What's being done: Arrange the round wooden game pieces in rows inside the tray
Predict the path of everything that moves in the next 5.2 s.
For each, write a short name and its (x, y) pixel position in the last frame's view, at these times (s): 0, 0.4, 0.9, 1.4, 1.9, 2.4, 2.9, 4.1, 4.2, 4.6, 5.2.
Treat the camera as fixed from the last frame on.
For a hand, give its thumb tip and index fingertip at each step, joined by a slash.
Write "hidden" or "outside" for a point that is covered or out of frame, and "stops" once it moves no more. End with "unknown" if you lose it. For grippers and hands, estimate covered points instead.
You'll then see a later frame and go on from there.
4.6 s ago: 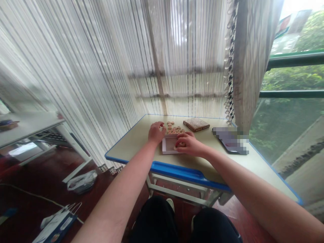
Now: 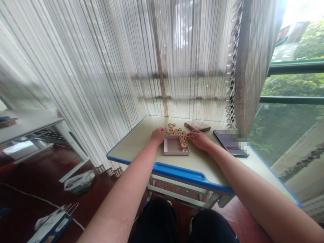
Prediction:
left hand: (165, 129)/(165, 132) (164, 129)/(165, 132) (159, 130)/(161, 127) (164, 133)/(166, 132) (166, 132)/(164, 133) (161, 130)/(162, 126) (165, 127)/(165, 131) (177, 129)/(175, 125) (179, 130)/(177, 125) (182, 133)/(182, 129) (182, 130)/(183, 130)
right hand: (190, 137)/(187, 135) (190, 137)/(188, 135) (191, 137)/(188, 132) (190, 138)/(188, 138) (190, 138)/(188, 138) (189, 138)/(188, 137) (190, 138)/(188, 138) (188, 135)/(185, 130) (186, 135)/(183, 129) (185, 134)/(183, 132) (185, 133)/(185, 130)

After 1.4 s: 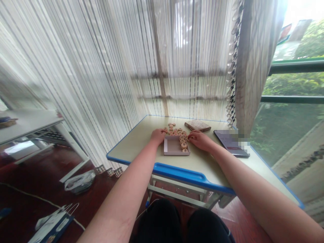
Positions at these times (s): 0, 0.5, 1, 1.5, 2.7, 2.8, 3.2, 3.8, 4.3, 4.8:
round wooden game piece: hidden hidden hidden hidden hidden hidden (183, 131) (184, 130) (184, 132) (186, 145)
left hand: (165, 132)/(167, 132) (166, 132)/(164, 132) (161, 130)/(162, 126) (165, 127)/(166, 131) (177, 129)/(175, 125) (179, 130)/(178, 125) (182, 133)/(182, 129) (182, 130)/(184, 130) (181, 130)/(181, 130) (166, 127)/(166, 125)
right hand: (190, 138)/(188, 138) (190, 138)/(188, 138) (190, 138)/(188, 137) (190, 138)/(188, 138) (188, 135)/(185, 130) (186, 135)/(183, 129) (185, 134)/(183, 132) (185, 133)/(186, 130) (185, 136)/(184, 132) (187, 150)/(186, 145)

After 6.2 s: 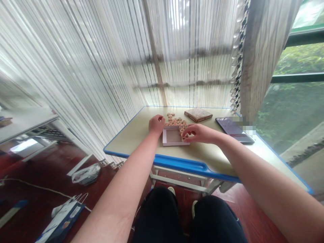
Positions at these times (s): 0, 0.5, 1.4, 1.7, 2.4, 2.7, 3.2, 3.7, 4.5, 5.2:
round wooden game piece: hidden hidden hidden (189, 125) (177, 130) (174, 127) (175, 130) stops
left hand: (163, 118)/(163, 118) (163, 118)/(163, 118) (162, 117)/(162, 116) (162, 117)/(162, 116) (162, 117)/(162, 116) (161, 117)/(162, 116) (162, 117)/(162, 117) (161, 117)/(158, 113) stops
right hand: (186, 141)/(183, 138) (187, 128)/(185, 128) (191, 123)/(188, 123) (190, 124)/(188, 122) (177, 129)/(177, 127) (174, 129)/(172, 127) (175, 131)/(174, 132) (178, 128)/(176, 128) (175, 130)/(174, 130) (178, 126)/(175, 126)

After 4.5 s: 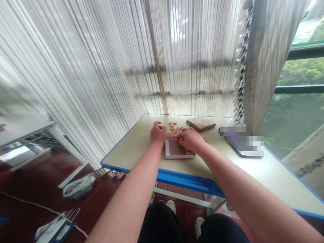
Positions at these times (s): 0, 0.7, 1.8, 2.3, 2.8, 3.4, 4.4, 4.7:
right hand: (179, 141)/(177, 140) (181, 137)/(178, 137) (198, 130)/(195, 126) (198, 138)/(199, 137) (196, 138)/(194, 135) (190, 129)/(185, 127) (188, 131)/(186, 130) (189, 131)/(187, 129)

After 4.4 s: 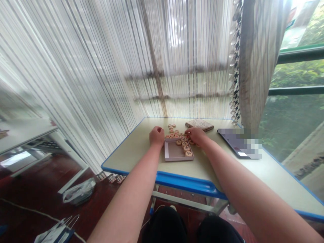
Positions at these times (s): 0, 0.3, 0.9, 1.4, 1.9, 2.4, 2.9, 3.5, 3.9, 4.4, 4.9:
round wooden game piece: (187, 133) (188, 133) (188, 134) (189, 134) (188, 135) (184, 133) (179, 140) stops
left hand: (162, 130)/(162, 130) (161, 130)/(161, 130) (159, 130)/(160, 130) (153, 131)/(156, 129) (153, 130)/(156, 129) (154, 130)/(158, 129) stops
right hand: (187, 134)/(185, 133) (188, 134)/(186, 132) (187, 134)/(187, 133) (188, 134)/(188, 133) (188, 135)/(187, 134) (184, 133)/(183, 131) (179, 142)/(177, 140) (179, 142)/(177, 141) (179, 139)/(175, 137) (183, 138)/(181, 137) (186, 142)/(183, 142)

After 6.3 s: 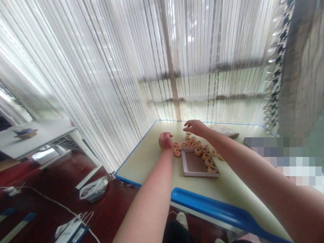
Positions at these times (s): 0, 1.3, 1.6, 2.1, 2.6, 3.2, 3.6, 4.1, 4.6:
round wooden game piece: (188, 134) (197, 163) (197, 164) (200, 159) stops
left hand: (168, 135)/(171, 134) (169, 128)/(172, 135) (170, 128)/(172, 136) (171, 129)/(173, 135) (171, 130)/(173, 136) (172, 137)/(176, 136) stops
right hand: (184, 129)/(185, 126) (197, 158)/(196, 158) (199, 165)/(196, 164) (202, 160)/(199, 160) (206, 148)/(201, 146) (204, 142)/(203, 145) (211, 146)/(207, 143) (214, 146)/(210, 144) (214, 146)/(212, 141)

